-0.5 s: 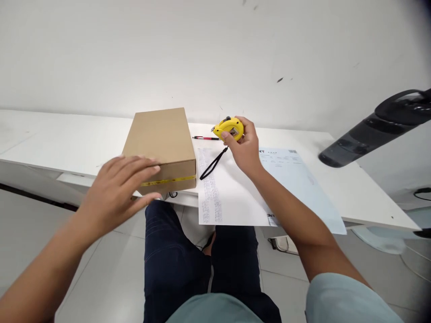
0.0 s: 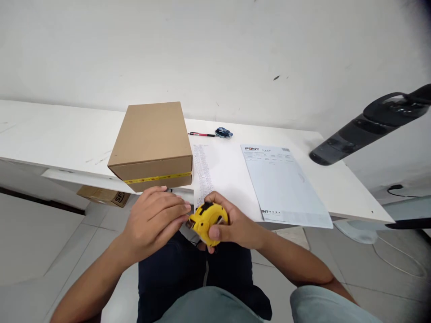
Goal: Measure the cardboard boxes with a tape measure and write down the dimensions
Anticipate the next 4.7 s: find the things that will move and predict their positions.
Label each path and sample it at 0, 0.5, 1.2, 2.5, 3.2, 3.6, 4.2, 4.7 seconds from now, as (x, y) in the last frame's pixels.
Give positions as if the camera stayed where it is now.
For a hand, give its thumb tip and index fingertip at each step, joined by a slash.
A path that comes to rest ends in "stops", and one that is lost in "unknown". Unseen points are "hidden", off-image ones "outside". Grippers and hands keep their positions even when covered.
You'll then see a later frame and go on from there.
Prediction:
yellow tape measure: (209, 223) (206, 243) (206, 242) (225, 231) (223, 230) (223, 227) (220, 228) (217, 222)
brown cardboard box with yellow tape: (153, 145) (153, 145) (153, 145) (157, 144) (149, 145) (147, 145) (144, 142) (136, 143)
left hand: (181, 213)/(189, 212) (196, 266)/(201, 237) (190, 234)/(202, 231) (182, 171)/(188, 128) (177, 157)/(183, 135) (176, 162)/(182, 140) (161, 165)/(166, 136) (128, 165)/(90, 139)
right hand: (210, 235)/(206, 211) (208, 252)/(201, 229) (213, 256)/(198, 237) (232, 238)/(215, 222) (228, 237)/(214, 220) (227, 233)/(213, 218) (222, 234)/(211, 219) (216, 228)/(210, 213)

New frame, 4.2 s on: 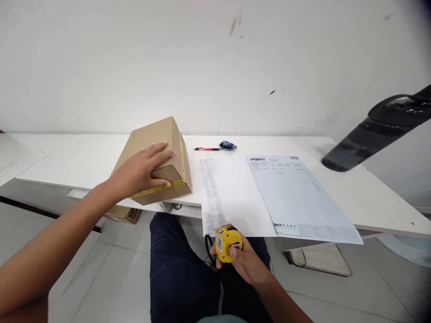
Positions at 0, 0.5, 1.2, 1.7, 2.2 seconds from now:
yellow tape measure: (228, 243) (224, 237) (177, 237) (216, 156) (204, 159)
brown cardboard box with yellow tape: (154, 161) (147, 163) (158, 170) stops
left hand: (169, 181)/(173, 155) (140, 183)/(110, 163) (144, 245)/(155, 249) (87, 189)/(92, 177) (134, 192)/(133, 168)
right hand: (230, 250)/(219, 234) (223, 243)/(218, 227) (172, 263)/(168, 227) (219, 168)/(224, 137) (206, 166)/(208, 140)

